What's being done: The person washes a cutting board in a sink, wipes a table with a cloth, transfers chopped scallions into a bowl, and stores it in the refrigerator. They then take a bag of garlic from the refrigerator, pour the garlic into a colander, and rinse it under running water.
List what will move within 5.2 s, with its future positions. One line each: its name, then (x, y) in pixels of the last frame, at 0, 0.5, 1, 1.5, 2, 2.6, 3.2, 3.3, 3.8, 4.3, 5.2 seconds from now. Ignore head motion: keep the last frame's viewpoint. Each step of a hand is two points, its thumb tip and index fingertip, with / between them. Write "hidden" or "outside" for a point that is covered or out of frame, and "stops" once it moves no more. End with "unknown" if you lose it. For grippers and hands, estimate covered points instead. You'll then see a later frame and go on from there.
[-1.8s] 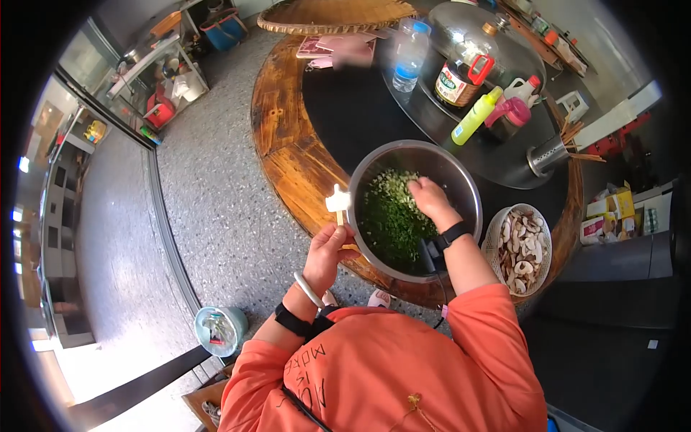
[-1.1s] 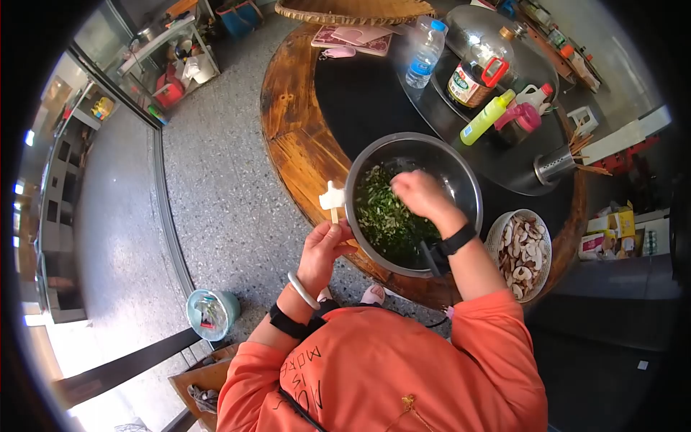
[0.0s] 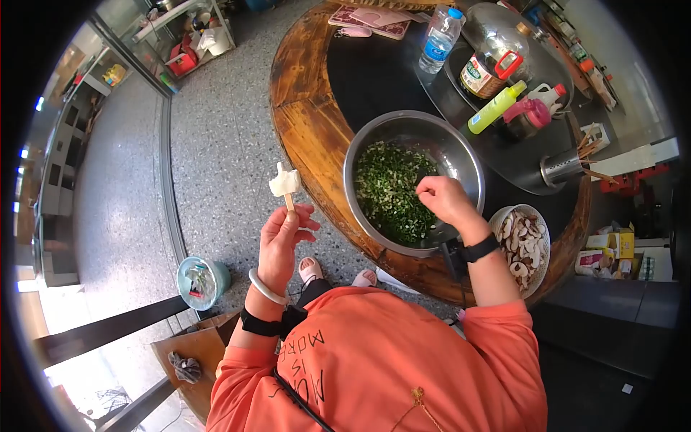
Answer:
white ice cream bar on a stick: (285, 184) (285, 190) (273, 191) (284, 193) (274, 199) (288, 207) (278, 183) (267, 180) (248, 172) (247, 176) (130, 347)
left hand: (294, 211)/(308, 212) (292, 221)/(305, 221) (281, 220)/(298, 220) (293, 222)/(308, 223) (286, 229)/(299, 232) (300, 238)/(312, 238) (281, 215)/(293, 219) (269, 213)/(281, 216) (246, 206)/(260, 208) (247, 210)/(258, 212) (113, 293)/(104, 273)
right hand: (420, 193)/(420, 191) (412, 164)/(411, 165) (430, 163)/(431, 164) (421, 174)/(420, 176) (430, 191)/(432, 192) (428, 204)/(422, 208) (432, 218)/(419, 205) (437, 205)/(428, 197) (435, 205)/(433, 199) (418, 206)/(422, 203) (420, 212)/(421, 211)

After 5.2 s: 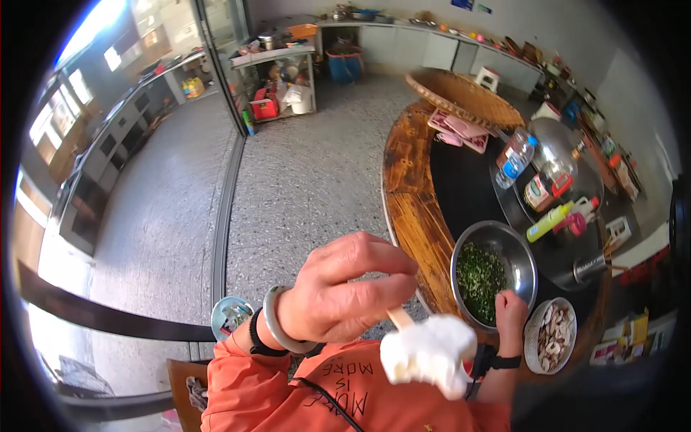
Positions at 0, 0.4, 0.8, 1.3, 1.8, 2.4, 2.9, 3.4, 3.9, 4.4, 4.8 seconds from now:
white ice cream bar on a stick: (428, 352) outside outside (261, 106) (245, 44) (262, 44) (337, 32) (345, 21) outside (388, 6) (390, 5)
left hand: (403, 307)/(412, 288) (489, 407)/(513, 402) outside (160, 159)/(161, 148) (255, 42)/(253, 37) (267, 48)/(269, 48) (334, 34)/(334, 35) (346, 23)/(347, 24) outside (390, 7)/(392, 9) (392, 6)/(393, 8)
right hand: (502, 297)/(502, 297) (514, 316)/(514, 306) (508, 289)/(506, 283) (327, 187)/(331, 187) (341, 112)/(342, 113) (362, 95)/(365, 98) (393, 130)/(395, 133) (396, 67)/(397, 68) (425, 92)/(427, 94) (424, 48)/(425, 49) (427, 40)/(428, 42)

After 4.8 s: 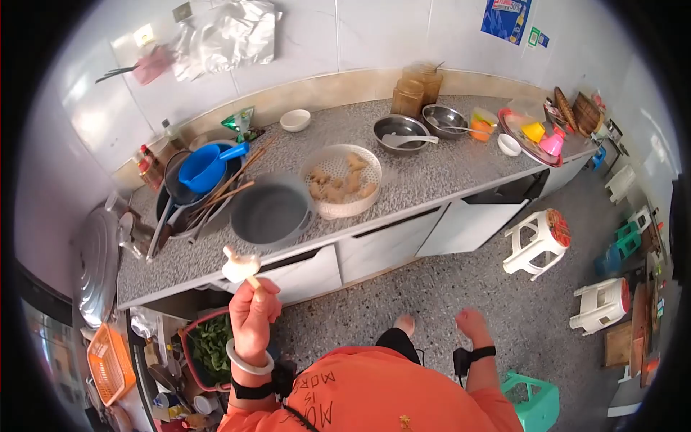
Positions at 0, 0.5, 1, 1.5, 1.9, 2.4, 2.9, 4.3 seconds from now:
white ice cream bar on a stick: (241, 267) (291, 162) (323, 130) (309, 173) outside outside hidden hidden
small steel bowl: (401, 134) (401, 134) (401, 134) (402, 127) (280, 216) outside hidden hidden
white rice paddle: (406, 139) (408, 131) (449, 117) (436, 114) hidden hidden hidden hidden
left hand: (258, 288)/(274, 291) (314, 174)/(322, 181) (342, 141)/(349, 150) (331, 178)/(337, 187) (313, 428)/(316, 419) outside unknown
right hand: (459, 316)/(459, 319) (432, 135)/(433, 141) (473, 133)/(470, 135) (420, 142)/(418, 143) (331, 198)/(324, 197) outside unknown

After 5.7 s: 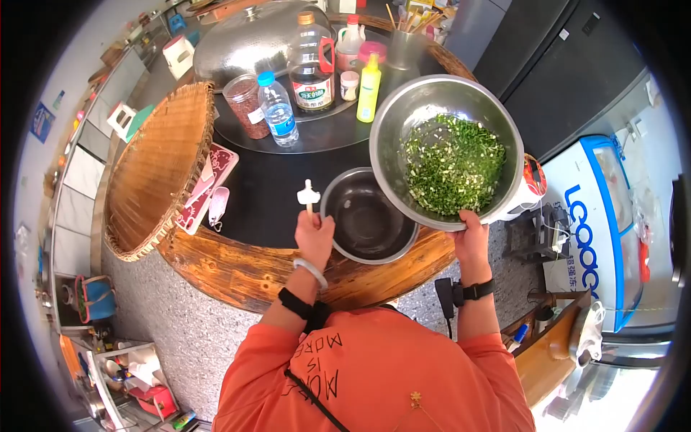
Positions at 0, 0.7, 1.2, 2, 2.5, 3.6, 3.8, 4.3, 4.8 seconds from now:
white ice cream bar on a stick: (309, 195) (319, 157) (314, 157) (298, 158) (300, 153) (301, 166) (306, 159) (258, 245) (208, 280)
large steel mixing bowl: (446, 152) (426, 152) (411, 165) (386, 169) (412, 167) (411, 164) (415, 132) (422, 136) (426, 143)
chopped scallions: (452, 165) (436, 168) (413, 192) (392, 197) (391, 199) (383, 223) stops
left hand: (329, 216)/(319, 222) (328, 169)/(337, 166) (323, 167)/(332, 162) (306, 168)/(321, 166) (312, 166)/(326, 171) (315, 181)/(326, 191) (316, 172)/(330, 172) (270, 258)/(290, 254) (215, 294)/(232, 284)
right hand: (463, 210)/(463, 205) (448, 213)/(453, 200) (435, 219)/(440, 205) (430, 216)/(431, 205) (435, 214)/(442, 190) (443, 204)/(445, 186) (453, 191)/(452, 178) (454, 170)/(441, 174) (363, 234)/(364, 230)

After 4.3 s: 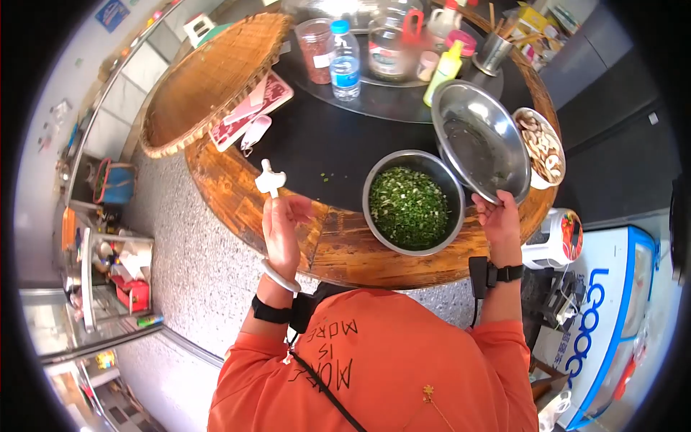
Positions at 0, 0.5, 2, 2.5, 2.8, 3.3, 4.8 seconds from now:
white ice cream bar on a stick: (270, 180) (207, 195) hidden hidden hidden (667, 245) (606, 90)
large steel mixing bowl: (480, 143) (496, 153) stops
chopped scallions: (409, 207) (409, 207) (473, 311) (544, 327) (578, 297) (600, 220) (589, 100)
small steel bowl: (413, 202) (413, 202) (476, 307) (542, 328) (575, 301) (598, 223) (589, 100)
left hand: (276, 198)/(298, 201) (208, 210)/(229, 207) outside (618, 385)/(619, 386) (646, 318)/(653, 312) (665, 233)/(667, 232) (603, 89)/(600, 90)
right hand: (498, 190)/(484, 189) (378, 212)/(382, 209) (496, 346)/(491, 343) (538, 366)/(535, 365) (571, 337)/(569, 338) (608, 259)/(606, 255) (610, 119)/(611, 124)

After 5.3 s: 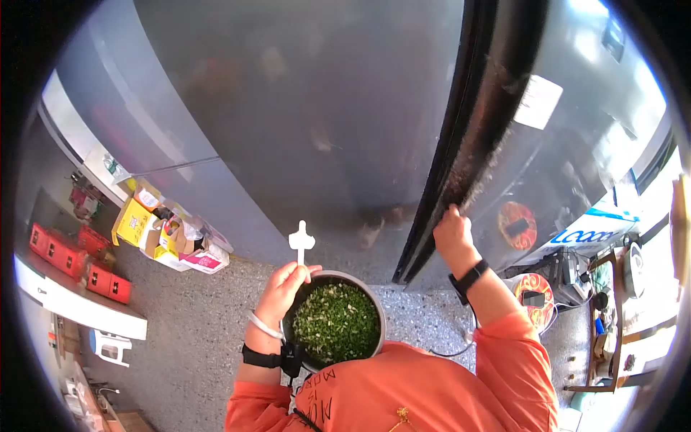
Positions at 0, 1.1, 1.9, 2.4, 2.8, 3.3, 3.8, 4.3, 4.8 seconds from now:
white ice cream bar on a stick: (301, 240) (365, 263) (349, 202) (363, 202) (368, 200) (372, 196) (378, 210) (378, 207) (395, 248)
chopped scallions: (336, 323) (423, 294) (470, 47) (437, 51) (439, 52) hidden hidden hidden hidden
small steel bowl: (334, 321) (425, 288) (475, 48) (444, 52) (444, 51) (451, 46) (459, 39) (459, 39) hidden
dark refrigerator door: (556, 151) (616, 281) stops
plastic bag of garlic: hidden (457, 116) (457, 116) (457, 116) (457, 116) (457, 116) (457, 116) (482, 110) (523, 288)
left hand: (305, 267)/(306, 281) (346, 269)/(367, 263) (350, 215)/(359, 209) (370, 205)/(377, 199) (373, 202)/(379, 197) (381, 207)/(382, 205) (377, 215)/(387, 208) (383, 214)/(390, 209) (398, 235)/(405, 225)
right hand: (442, 234)/(445, 230) (448, 327)/(445, 320) (493, 50)/(491, 60) (458, 46)/(460, 49) (461, 42)/(464, 42) (451, 53)/(456, 54) (462, 91)/(465, 89) (491, 99)/(490, 95) (543, 296)/(547, 296)

